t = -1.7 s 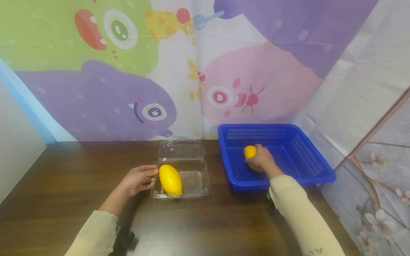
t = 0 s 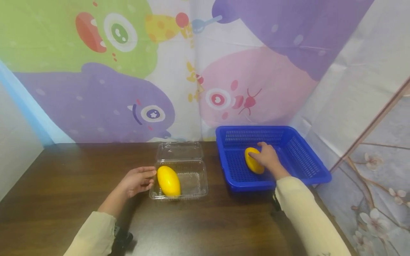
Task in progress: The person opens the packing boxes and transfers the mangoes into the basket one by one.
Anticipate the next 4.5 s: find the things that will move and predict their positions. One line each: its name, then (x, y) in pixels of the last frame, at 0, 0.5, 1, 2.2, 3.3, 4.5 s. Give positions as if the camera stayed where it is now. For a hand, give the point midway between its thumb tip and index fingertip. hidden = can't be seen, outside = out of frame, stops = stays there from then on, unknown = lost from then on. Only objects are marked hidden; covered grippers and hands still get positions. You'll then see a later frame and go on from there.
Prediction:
right hand: (250, 147) (250, 143) (250, 142) (240, 142) (230, 144) (221, 145)

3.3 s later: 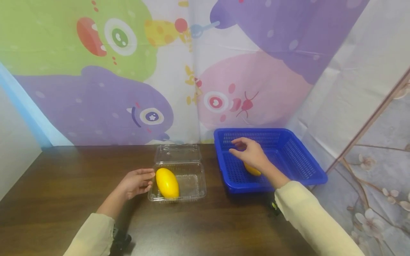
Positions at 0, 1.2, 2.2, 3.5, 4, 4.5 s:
right hand: (228, 145) (219, 147) (207, 149) (189, 158) (183, 161) (180, 164)

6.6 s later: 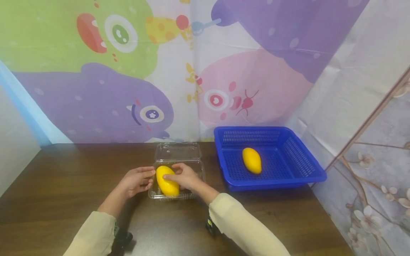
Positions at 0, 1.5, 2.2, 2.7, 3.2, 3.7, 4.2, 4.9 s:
yellow mango: (168, 181) (167, 181) (169, 179) (172, 175) (177, 171) (183, 167) (188, 162) (196, 157)
right hand: (168, 169) (163, 174) (165, 171) (168, 166) (172, 163) (178, 159) (183, 154) (191, 148)

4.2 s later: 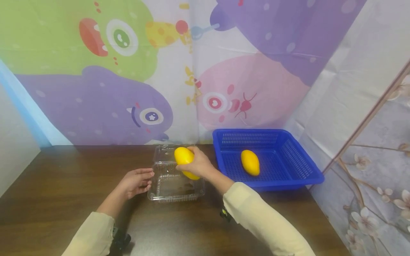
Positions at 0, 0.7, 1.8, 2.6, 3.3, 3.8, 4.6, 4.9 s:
yellow mango: (187, 164) (195, 159) (207, 151) (213, 150) (220, 150) (226, 151) (233, 153) (236, 154)
right hand: (182, 156) (190, 150) (201, 143) (208, 142) (214, 143) (220, 142) (227, 145) (230, 146)

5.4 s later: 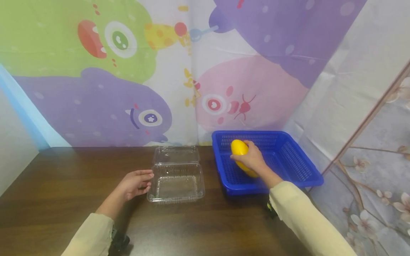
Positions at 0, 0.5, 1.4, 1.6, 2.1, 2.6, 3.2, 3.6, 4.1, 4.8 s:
yellow mango: (242, 156) (245, 157) (259, 157) (262, 157) (267, 158) stops
right hand: (235, 147) (239, 149) (252, 148) (256, 149) (260, 151) (264, 152) stops

